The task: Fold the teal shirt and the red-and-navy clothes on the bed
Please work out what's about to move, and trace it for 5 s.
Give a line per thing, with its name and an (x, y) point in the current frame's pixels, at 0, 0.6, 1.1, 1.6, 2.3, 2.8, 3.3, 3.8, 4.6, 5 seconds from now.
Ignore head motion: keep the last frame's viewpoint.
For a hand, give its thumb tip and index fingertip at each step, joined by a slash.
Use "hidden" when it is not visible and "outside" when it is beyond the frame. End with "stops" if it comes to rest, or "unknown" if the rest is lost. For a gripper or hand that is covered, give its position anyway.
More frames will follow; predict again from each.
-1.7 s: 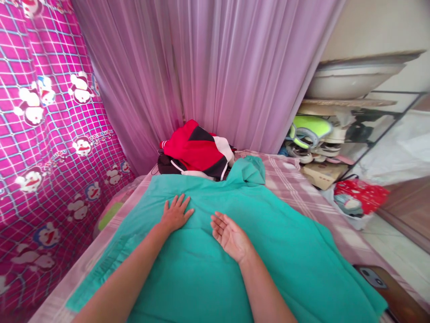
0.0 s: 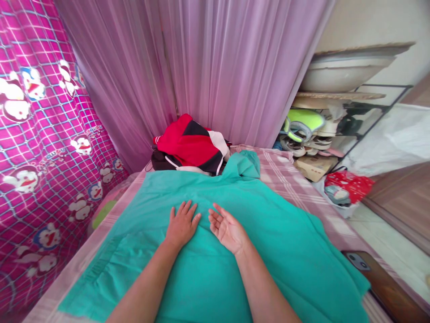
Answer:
right hand: (218, 210)/(214, 206) (241, 209)/(238, 202) (244, 208)/(244, 201) (245, 207)/(245, 200) (246, 207)/(251, 198) (247, 207)/(254, 198) (248, 207)/(253, 199) (246, 208)/(247, 198) (250, 208)/(250, 201) (249, 208)/(250, 201)

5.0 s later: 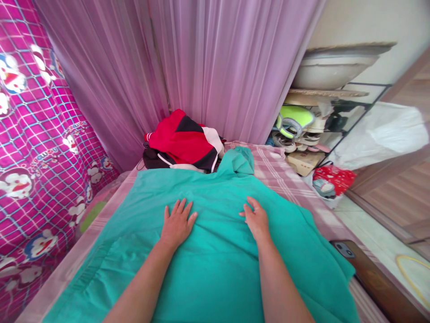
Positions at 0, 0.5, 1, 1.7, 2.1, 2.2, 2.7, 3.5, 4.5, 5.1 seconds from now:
right hand: (244, 204)/(245, 197) (244, 202)/(241, 199) (244, 202)/(241, 200) (243, 204)/(239, 200) (235, 198)/(232, 195) (232, 183)/(232, 179) (228, 163)/(226, 164) (251, 228)/(246, 226) unknown

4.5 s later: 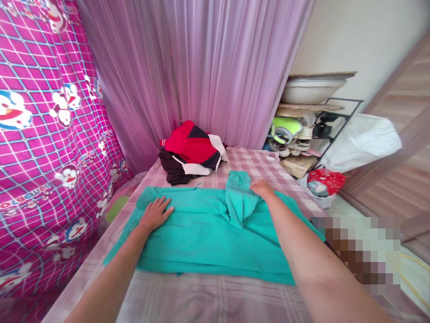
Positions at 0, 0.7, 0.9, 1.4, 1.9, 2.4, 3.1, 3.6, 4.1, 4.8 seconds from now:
left hand: (171, 209)/(169, 199) (172, 209)/(170, 199) (172, 209)/(170, 199) (172, 210)/(170, 199) (172, 209)/(169, 199) (171, 208)/(169, 199) (160, 188)/(158, 189) (163, 186)/(162, 185) (180, 208)/(182, 205) (195, 214)/(195, 211)

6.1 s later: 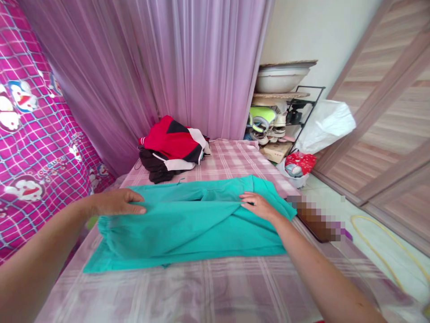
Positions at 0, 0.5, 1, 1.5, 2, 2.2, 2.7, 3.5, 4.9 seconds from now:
left hand: (147, 213)/(134, 219) (190, 202)/(190, 204) (210, 218)/(208, 210) (193, 202)/(192, 193) (172, 203)/(172, 194) (172, 200)/(173, 192) (159, 194)/(156, 188) (155, 197)/(146, 191) (153, 198)/(144, 191)
right hand: (241, 205)/(237, 205) (243, 194)/(235, 195) (240, 201)/(234, 205) (210, 197)/(209, 189) (221, 191)/(221, 184) (220, 189)/(220, 183) (205, 198)/(204, 192) (174, 191)/(177, 183) (250, 176)/(252, 175)

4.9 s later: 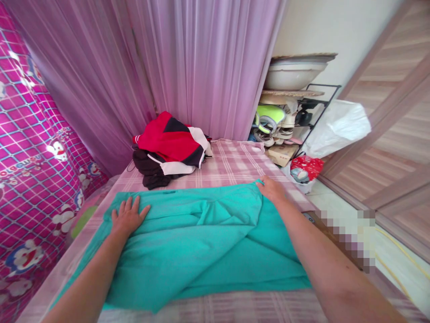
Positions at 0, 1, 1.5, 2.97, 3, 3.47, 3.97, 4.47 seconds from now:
left hand: (147, 206)/(137, 197) (146, 205)/(136, 198) (148, 205)/(136, 197) (107, 210)/(108, 211) (105, 212)/(106, 215) (111, 216)/(107, 222) (117, 209)/(110, 202) (150, 201)/(141, 193)
right hand: (257, 183)/(259, 182) (244, 192)/(246, 186) (230, 187)/(231, 178) (221, 203)/(221, 193) stops

